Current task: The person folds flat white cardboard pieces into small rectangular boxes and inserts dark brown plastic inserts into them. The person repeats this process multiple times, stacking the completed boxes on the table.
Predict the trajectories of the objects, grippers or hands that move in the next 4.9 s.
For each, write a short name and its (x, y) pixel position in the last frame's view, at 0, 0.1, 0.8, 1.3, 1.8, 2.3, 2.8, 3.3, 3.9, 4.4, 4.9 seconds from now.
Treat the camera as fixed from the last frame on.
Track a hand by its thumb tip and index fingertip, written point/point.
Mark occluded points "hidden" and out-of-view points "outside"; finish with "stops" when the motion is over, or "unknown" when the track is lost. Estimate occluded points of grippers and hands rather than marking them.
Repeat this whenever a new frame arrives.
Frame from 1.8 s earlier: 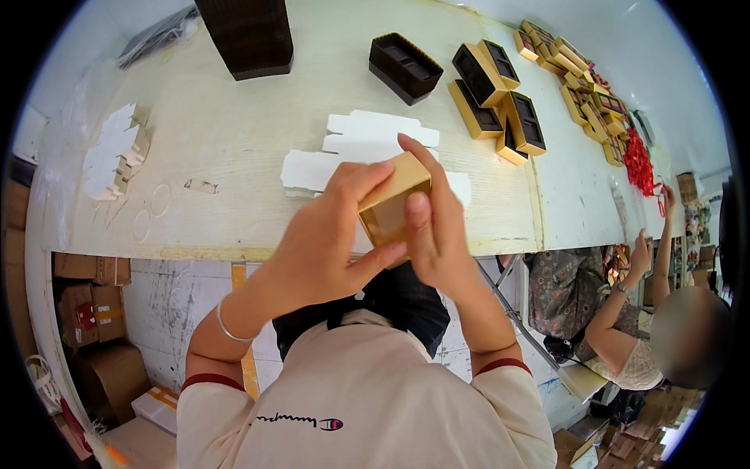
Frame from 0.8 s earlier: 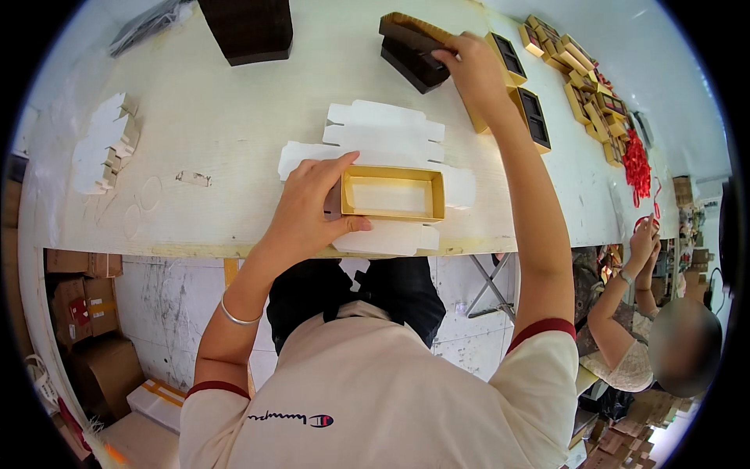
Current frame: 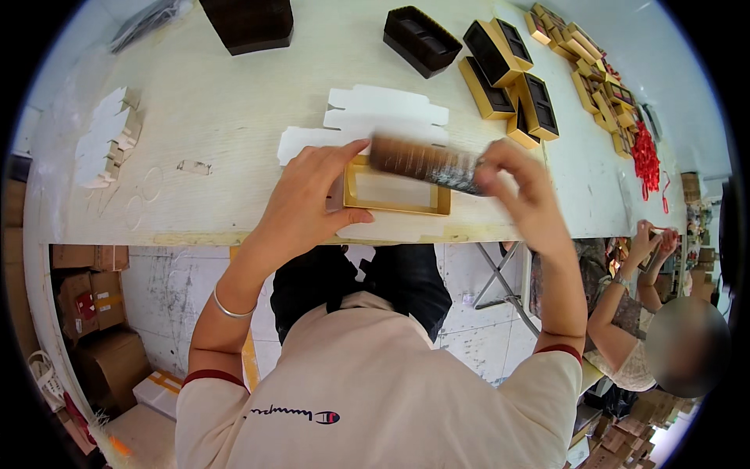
gold cardboard box: (396, 190) (387, 181) (411, 194) (408, 193) (402, 201) (400, 190) (390, 191) (391, 197) (507, 163) (503, 123) (510, 106)
dark brown plastic insert: (428, 163) (470, 164) (407, 173) (414, 194) (409, 189) (403, 180) (395, 185) (395, 188) (514, 158) (508, 117) (513, 102)
left hand: (367, 220)/(365, 143) (368, 214)/(365, 137) (369, 222)/(376, 154) (374, 222)/(383, 151) (364, 217)/(385, 144) (381, 220)/(386, 139) (399, 235)/(400, 146) (392, 217)/(391, 146) unknown
right hand: (479, 176)/(484, 176) (524, 132)/(511, 147) (447, 199)/(440, 153) (455, 216)/(437, 162) (452, 225)/(440, 184) (447, 220)/(428, 187) (441, 219)/(413, 201) (382, 255)/(404, 190) (508, 193)/(522, 176) (492, 132)/(513, 111) (497, 102)/(504, 81)

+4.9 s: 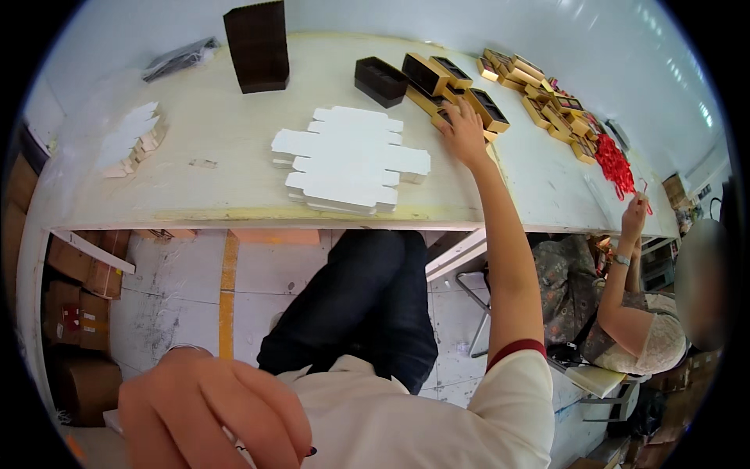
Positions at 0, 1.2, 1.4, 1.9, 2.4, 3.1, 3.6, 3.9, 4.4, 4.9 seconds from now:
white and gold cardboard box blank: (349, 155) (352, 159) (349, 163) (354, 155) (355, 128) (346, 173) (346, 166) (341, 166) (346, 163) (349, 172)
right hand: (443, 120)/(445, 102) (379, 181)/(377, 170) (375, 201)/(371, 186) (374, 165)/(375, 170) (339, 206)/(329, 169) (377, 203)/(377, 194) (374, 189)/(359, 168) (372, 188)/(358, 177) (356, 186)/(342, 168) (381, 201)/(364, 176)

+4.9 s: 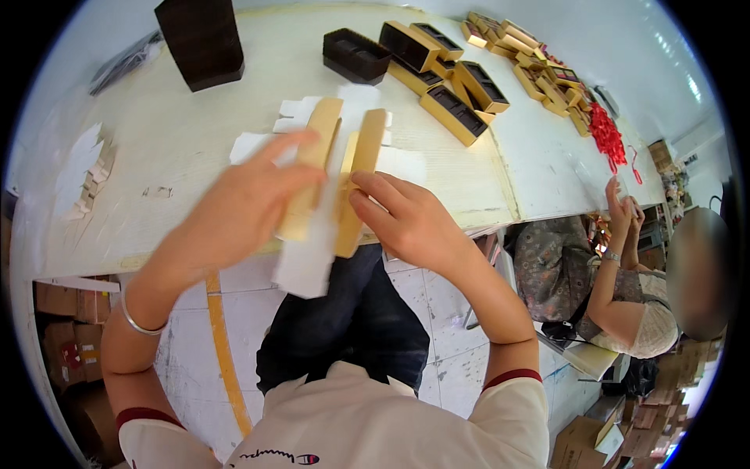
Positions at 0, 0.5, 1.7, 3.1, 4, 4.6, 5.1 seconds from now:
white and gold cardboard box blank: (334, 182) (330, 188) (327, 184) (321, 173) (340, 195) (312, 197) (304, 178)
left hand: (286, 195)/(320, 179) (317, 247)/(310, 224) (336, 229)/(329, 216) (322, 220)/(315, 213) (261, 225)/(247, 217) (294, 253)/(293, 227) (321, 234)/(311, 222)
right hand: (376, 219)/(356, 195) (352, 235)/(357, 219) (349, 236)/(334, 220) (337, 228)/(335, 214) (389, 203)/(401, 157) (384, 231)/(364, 198) (337, 228)/(332, 212)

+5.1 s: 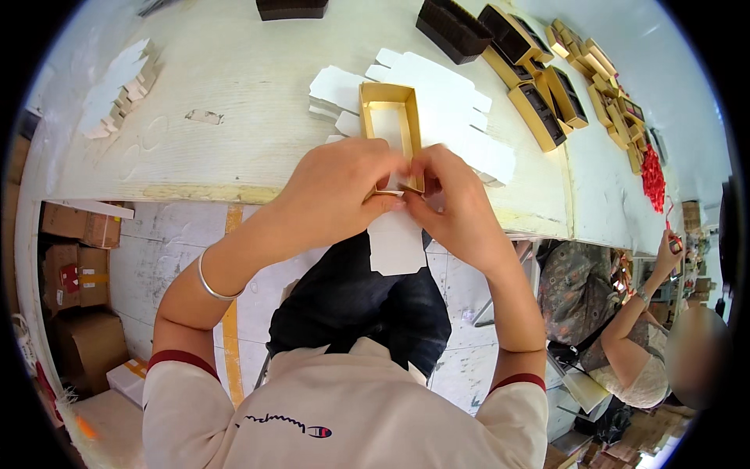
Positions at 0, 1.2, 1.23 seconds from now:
right hand: (412, 200)/(415, 183) (400, 201)/(400, 190) (400, 201)/(400, 190)

